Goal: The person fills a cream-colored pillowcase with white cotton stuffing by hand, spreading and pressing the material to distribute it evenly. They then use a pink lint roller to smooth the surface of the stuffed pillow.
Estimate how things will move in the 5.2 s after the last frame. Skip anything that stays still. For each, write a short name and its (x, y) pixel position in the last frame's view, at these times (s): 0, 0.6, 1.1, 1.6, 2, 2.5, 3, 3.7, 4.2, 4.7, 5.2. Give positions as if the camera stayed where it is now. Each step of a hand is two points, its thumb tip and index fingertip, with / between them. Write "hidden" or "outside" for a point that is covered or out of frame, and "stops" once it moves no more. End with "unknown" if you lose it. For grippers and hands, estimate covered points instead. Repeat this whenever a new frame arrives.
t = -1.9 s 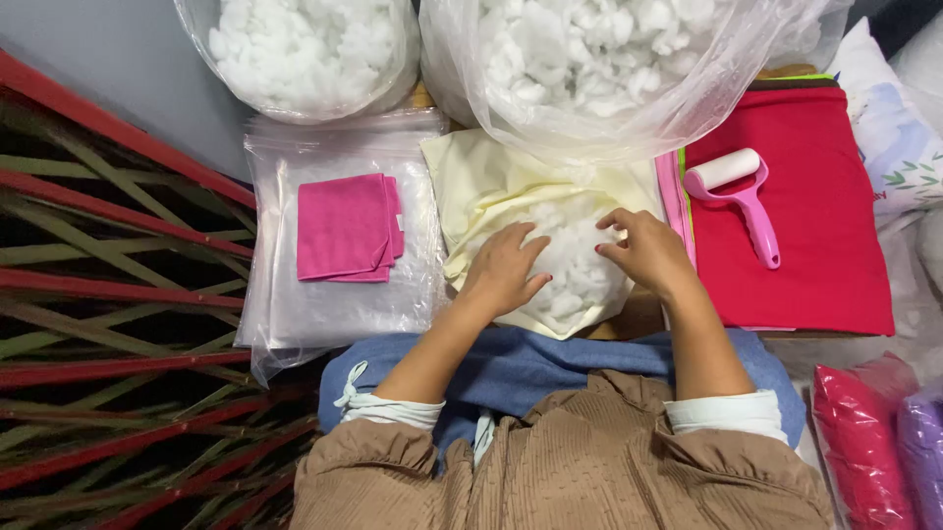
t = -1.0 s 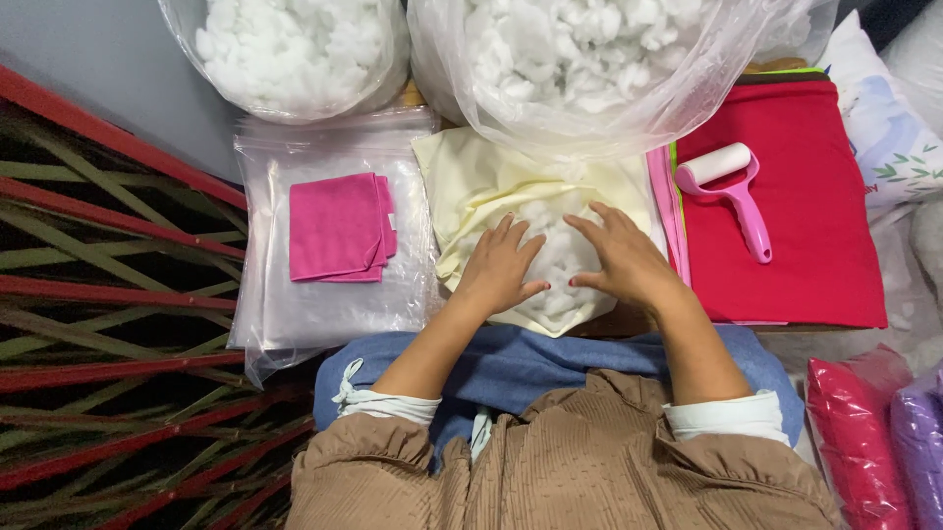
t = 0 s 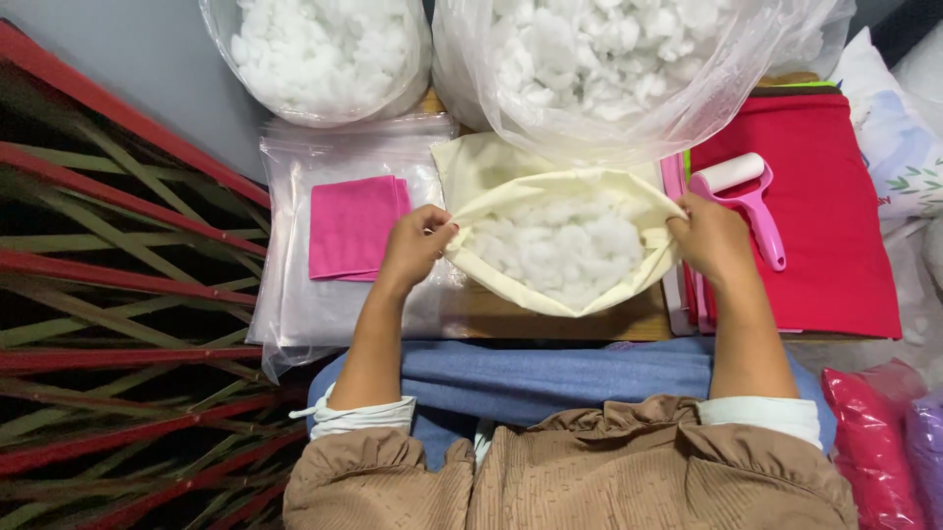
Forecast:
pile of white cotton stuffing: (560, 253) (544, 245) (566, 277) (566, 277) (571, 263) (551, 260) (558, 291) (568, 245) (568, 245) (568, 245) (570, 277)
handful of white cotton stuffing: hidden hidden hidden hidden hidden hidden hidden outside (609, 10) (597, 182) (571, 230)
left hand: (453, 230)/(452, 225) (428, 234)/(428, 236) (486, 259)/(478, 240) (514, 208)/(511, 205) (569, 242)/(563, 203) (534, 238)/(528, 199) (546, 274)/(536, 239) (546, 18)/outside (557, 37)/(566, 11) (562, 197)/(556, 182) (547, 255)/(557, 206)
right hand: (673, 223)/(674, 215) (702, 207)/(699, 213) (641, 247)/(639, 233) (660, 212)/(664, 235) (567, 239)/(581, 199) (561, 237)/(564, 195) (567, 243)/(573, 201) (567, 49)/outside (635, 21)/(637, 7) (631, 199)/(627, 186) (566, 262)/(575, 197)

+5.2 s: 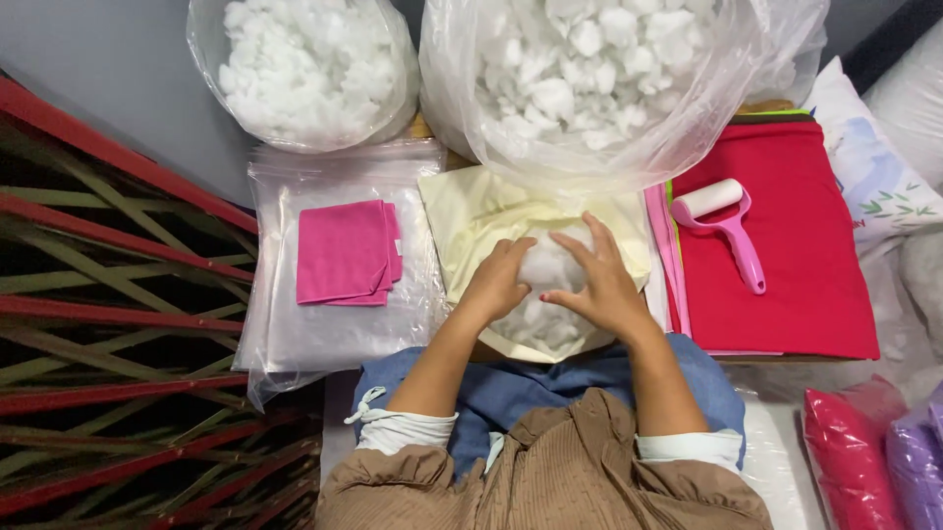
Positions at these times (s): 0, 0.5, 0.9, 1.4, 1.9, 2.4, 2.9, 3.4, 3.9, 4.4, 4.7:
pile of white cotton stuffing: (548, 315) (553, 291) (545, 294) (549, 304) (549, 297) (532, 304) (534, 304) (533, 300) (536, 305) (542, 298) (568, 293)
left hand: (526, 289)/(534, 241) (500, 261)/(505, 241) (517, 292)/(520, 280) (537, 293)/(537, 264) (526, 275)/(521, 238) (493, 290)/(494, 282) (509, 312)/(514, 295) (495, 308)/(497, 302) (512, 302)/(516, 290) (519, 297)/(514, 268) (564, 297)/(570, 265)
right hand: (543, 301)/(550, 235) (593, 241)/(589, 235) (569, 263)/(569, 248) (561, 291)/(549, 256) (574, 257)/(585, 235) (547, 280)/(545, 259) (543, 265)/(540, 247) (552, 272)/(555, 264) (547, 273)/(544, 262) (567, 262)/(575, 224) (583, 296)/(583, 284)

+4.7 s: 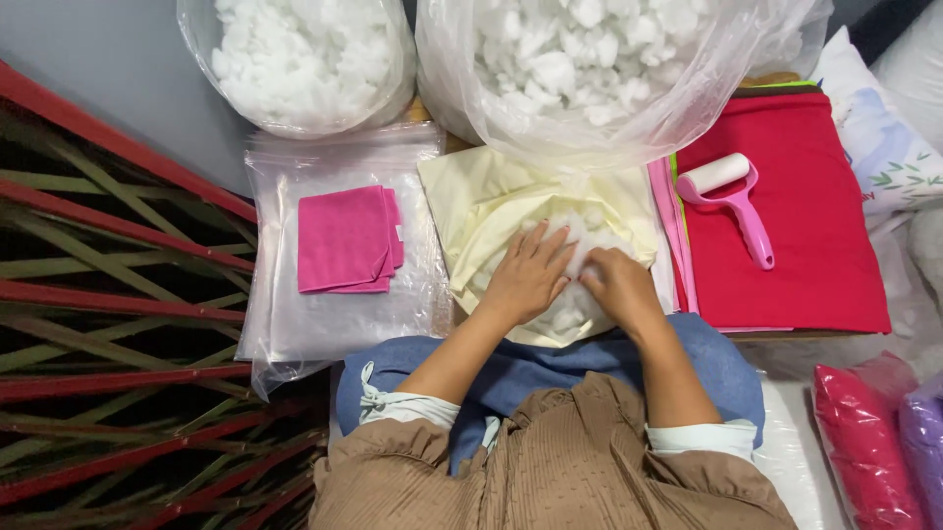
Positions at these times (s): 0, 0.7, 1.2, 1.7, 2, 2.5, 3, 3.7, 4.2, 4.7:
pile of white cotton stuffing: (569, 277) (568, 274) (568, 271) (549, 268) (572, 266) (550, 281) (552, 278) (539, 280) (548, 272) (551, 271)
left hand: (565, 280)/(571, 248) (571, 266)/(563, 244) (544, 297)/(548, 243) (524, 267)/(526, 255) (554, 288)/(553, 239) (530, 290)/(537, 243) (505, 310)/(529, 242) (512, 274)/(530, 240) (544, 284)/(545, 219) (540, 276)/(541, 232)
right hand: (584, 280)/(584, 268) (568, 287)/(567, 279) (597, 240)/(592, 221) (565, 250)/(562, 212) (602, 257)/(597, 220) (561, 258)/(572, 219) (579, 307)/(569, 237) (566, 299)/(539, 250) (553, 277)/(550, 225) (566, 315)/(551, 246)

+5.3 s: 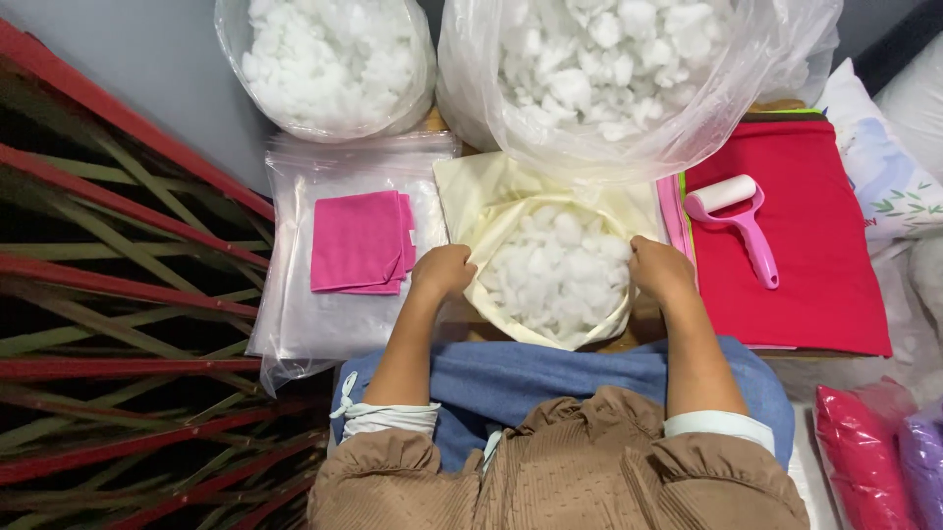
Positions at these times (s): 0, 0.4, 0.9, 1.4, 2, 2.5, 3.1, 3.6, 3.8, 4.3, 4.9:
cream pillowcase: (548, 241) (566, 224) (572, 231) (606, 262) (559, 235) (549, 254) (541, 233) (534, 229) (535, 240) (545, 253) (626, 373)
pile of white cotton stuffing: (557, 274) (565, 243) (566, 253) hidden hidden hidden (548, 321) (548, 321) (548, 321) (547, 296) hidden
left hand: (472, 266)/(465, 267) (441, 199)/(446, 209) (449, 242)/(448, 228) (366, 269)/(355, 237) (421, 272)/(429, 262) (531, 244)/(513, 219) (542, 212)/(523, 184) (527, 194)/(505, 178) (515, 219)/(494, 208) (434, 273)/(430, 266) (389, 256)/(397, 250)
right hand: (635, 257)/(634, 250) (719, 200)/(711, 200) (702, 237)/(701, 222) (848, 253)/(848, 245) (716, 268)/(697, 257) (581, 257)/(590, 228) (544, 205)/(562, 185) (543, 184)/(563, 184) (598, 210)/(604, 202) (686, 255)/(685, 251) (899, 222)/(865, 201)

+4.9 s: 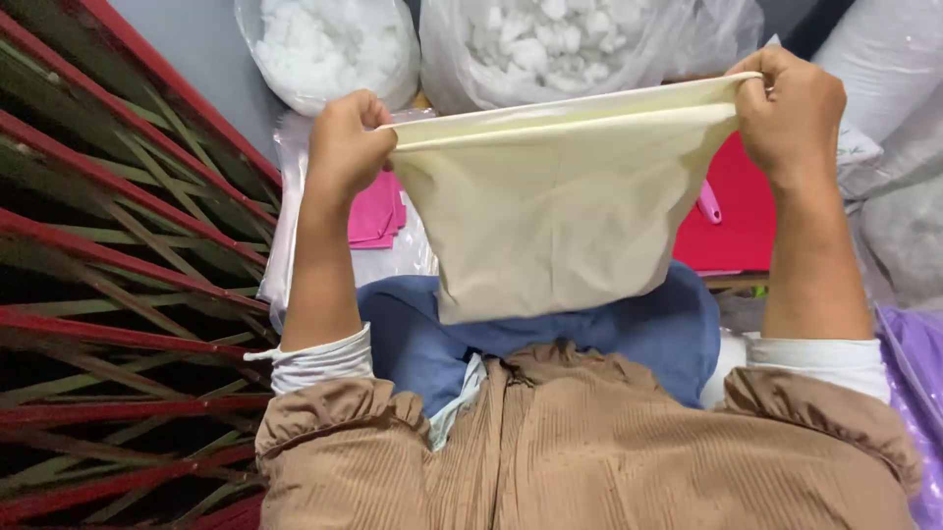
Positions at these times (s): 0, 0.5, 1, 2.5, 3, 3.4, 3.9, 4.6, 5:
cream pillowcase: (560, 206) (529, 165) (523, 210) (528, 220) (522, 216) (525, 199) (534, 195) (527, 208) (526, 217)
left hand: (380, 143)/(385, 137) (423, 235)/(427, 229) (513, 220)/(489, 198) (496, 186)/(479, 169) (498, 292)/(469, 275) (449, 225)/(456, 226) (414, 139)/(422, 128) (446, 270)/(437, 263) (507, 267)/(502, 266)
right hand: (758, 89)/(735, 80) (659, 213)/(641, 202) (552, 202)/(552, 182) (550, 179)/(564, 156) (546, 273)/(558, 261) (604, 259)/(604, 254) (669, 105)/(657, 93) (621, 224)/(625, 228) (612, 228)/(609, 231)

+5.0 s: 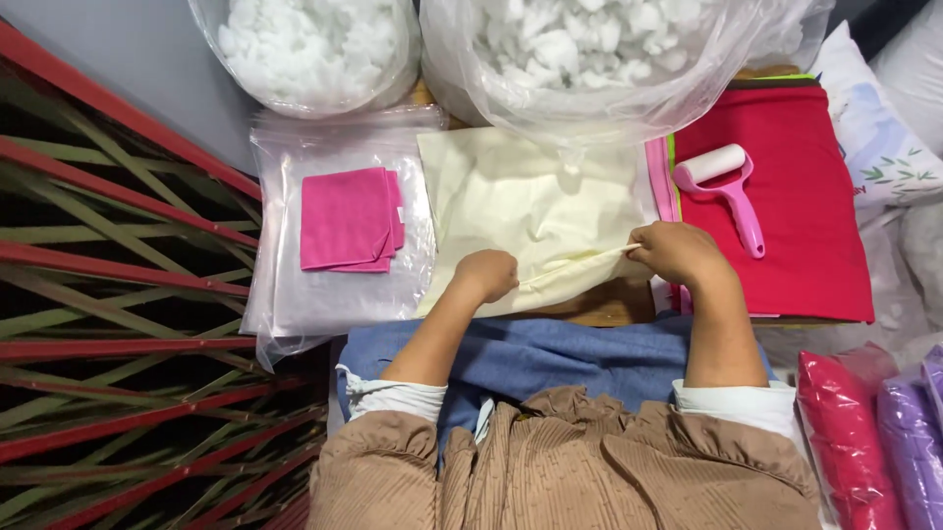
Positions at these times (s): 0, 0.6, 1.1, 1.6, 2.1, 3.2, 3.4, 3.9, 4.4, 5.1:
handful of white cotton stuffing: hidden hidden hidden hidden hidden hidden hidden hidden (589, 22) (545, 248)
left hand: (512, 284)/(507, 280) (521, 277)/(519, 273) (518, 242)/(533, 215) (508, 216)/(511, 190) (589, 11)/outside (514, 248)/(514, 234) (524, 251)/(527, 226) (562, 102)/(563, 71) (567, 16)/(567, 16) (523, 245)/(524, 231)
right hand: (635, 254)/(631, 253) (576, 280)/(578, 272) (609, 196)/(606, 189) (590, 194)/(578, 184) outside (571, 243)/(571, 214) (578, 242)/(578, 217) (612, 98)/(621, 68) (610, 16)/(611, 12) (563, 246)/(558, 215)

